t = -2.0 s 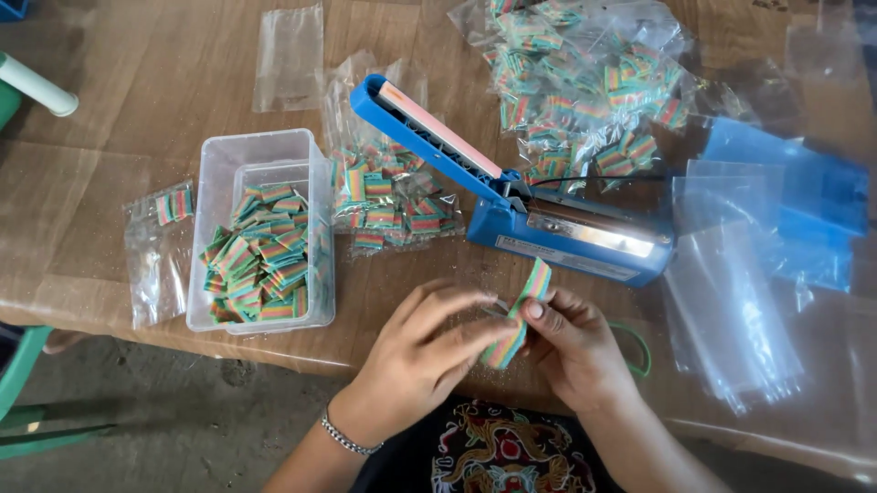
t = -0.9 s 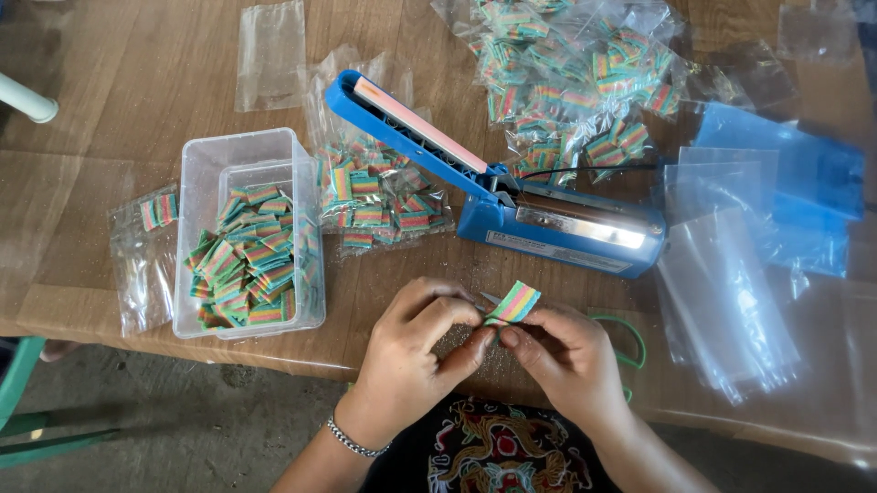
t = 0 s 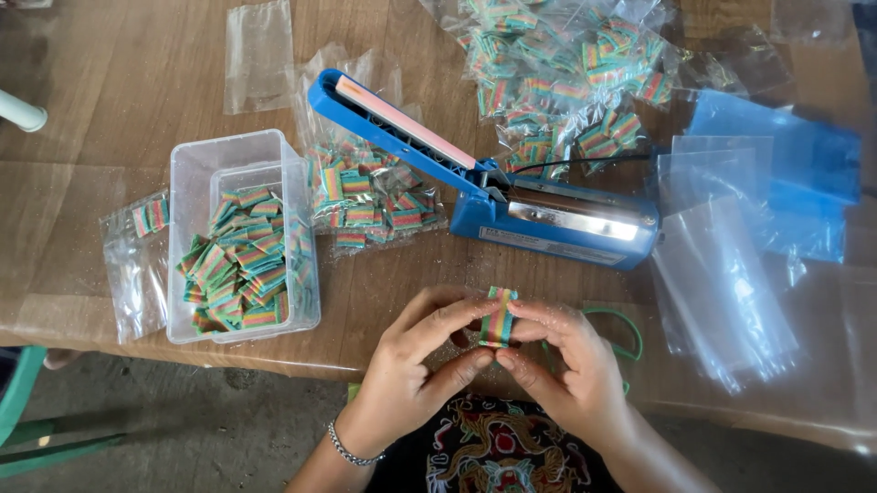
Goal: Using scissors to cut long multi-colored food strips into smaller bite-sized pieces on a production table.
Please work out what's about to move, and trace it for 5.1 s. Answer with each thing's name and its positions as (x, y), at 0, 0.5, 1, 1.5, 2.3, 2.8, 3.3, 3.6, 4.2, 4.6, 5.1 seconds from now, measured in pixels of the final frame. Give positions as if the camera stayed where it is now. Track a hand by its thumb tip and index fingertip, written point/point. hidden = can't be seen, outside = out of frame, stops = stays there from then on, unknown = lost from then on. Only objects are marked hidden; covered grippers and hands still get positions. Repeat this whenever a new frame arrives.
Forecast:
rainbow-striped candy strip: (497, 319) (488, 343) (496, 340) (495, 344) (494, 349) (497, 351) (498, 346) (502, 346) stops
left hand: (487, 351)/(497, 309) (483, 355)/(480, 332) (490, 354)/(493, 320) (485, 354)/(483, 332) (487, 359)/(490, 335) (486, 362)/(488, 339) (485, 360)/(483, 322) (486, 357)/(482, 324) (487, 354)/(478, 334) (488, 351)/(480, 324) (489, 357)/(491, 325)
right hand: (501, 358)/(511, 305) (494, 373)/(494, 324) (504, 359)/(504, 328) (500, 364)/(504, 330) (501, 362)/(501, 340) (505, 360)/(505, 343) (512, 371)/(506, 335) (527, 355)/(506, 333) (529, 356)/(505, 347) (520, 358)/(506, 353) (514, 368)/(513, 356)

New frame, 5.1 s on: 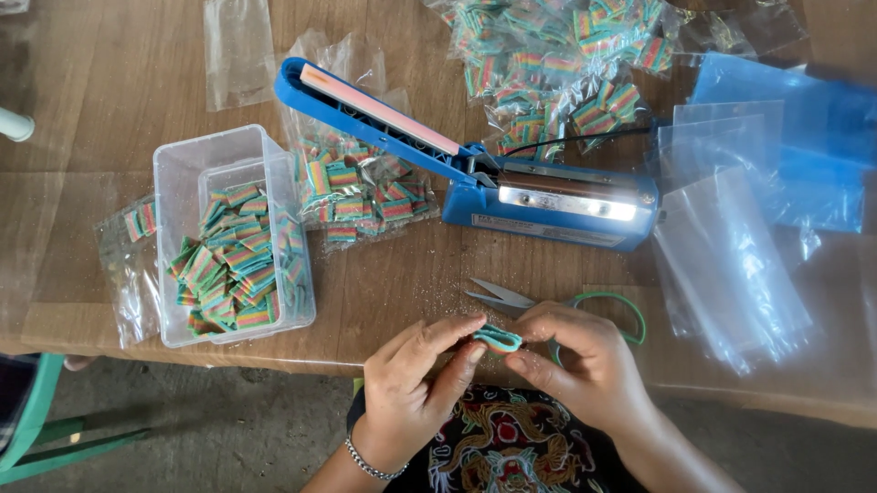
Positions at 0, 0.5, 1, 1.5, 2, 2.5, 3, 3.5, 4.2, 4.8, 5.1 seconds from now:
rainbow-striped candy strip: (497, 337) (498, 348) (502, 345) (470, 330) (452, 310) (461, 309) (467, 305) (480, 306) (488, 315) (523, 367) (516, 366)
green-handled scissors: (560, 315) (560, 315) (560, 315) (560, 315) (557, 320) (599, 376) (569, 414) (569, 411) (553, 396) (590, 318) (585, 323)
left hand: (479, 349)/(478, 317) (489, 361)/(487, 335) (495, 366)/(491, 338) (464, 343)/(459, 322) (437, 322)/(442, 316) (451, 324)/(447, 314) (450, 313)/(455, 318) (462, 315)/(465, 316) (474, 327)/(474, 319) (521, 375)/(515, 359) (517, 399)/(506, 356)
right hand: (506, 360)/(505, 346) (507, 366)/(504, 352) (514, 363)/(510, 350) (537, 363)/(538, 304) (583, 365)/(583, 315) (632, 422)/(583, 404) (641, 474)/(560, 452) (647, 470)/(560, 452) (585, 435)/(555, 446) (550, 383)/(551, 329) (529, 375)/(530, 357)

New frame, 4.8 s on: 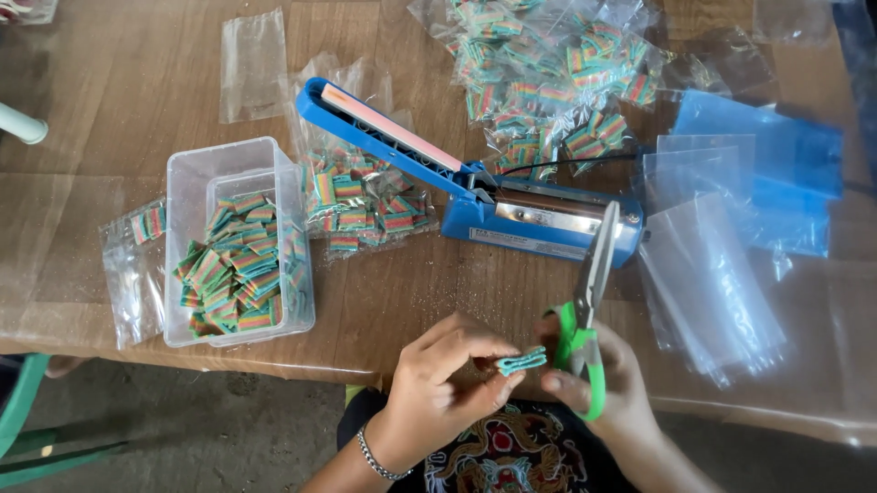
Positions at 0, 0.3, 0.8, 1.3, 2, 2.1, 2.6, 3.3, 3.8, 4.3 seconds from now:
rainbow-striped candy strip: (521, 362) (513, 361) (487, 342) (492, 349) (495, 383) (494, 384) (432, 325) hidden hidden hidden
green-handled scissors: (582, 322) (578, 322) (593, 326) (620, 429) (603, 424) (604, 424) (643, 375) (594, 315) (590, 295) (558, 316)
left hand: (519, 370)/(513, 354) (515, 389)/(505, 351) (490, 356)/(486, 337) (485, 356)/(500, 338) (489, 390)/(505, 373) (487, 392)/(504, 376) (422, 336)/(430, 314) (163, 286)/(135, 264) (137, 251)/(128, 224) (173, 188)/(165, 207)
right hand: (544, 383)/(545, 333) (526, 371)/(526, 356) (564, 385)/(552, 358) (637, 482)/(614, 448) (624, 467)/(595, 412) (600, 467)/(599, 446) (654, 417)/(623, 393) (605, 354)/(615, 321) (600, 324)/(617, 292) (561, 344)/(572, 319)

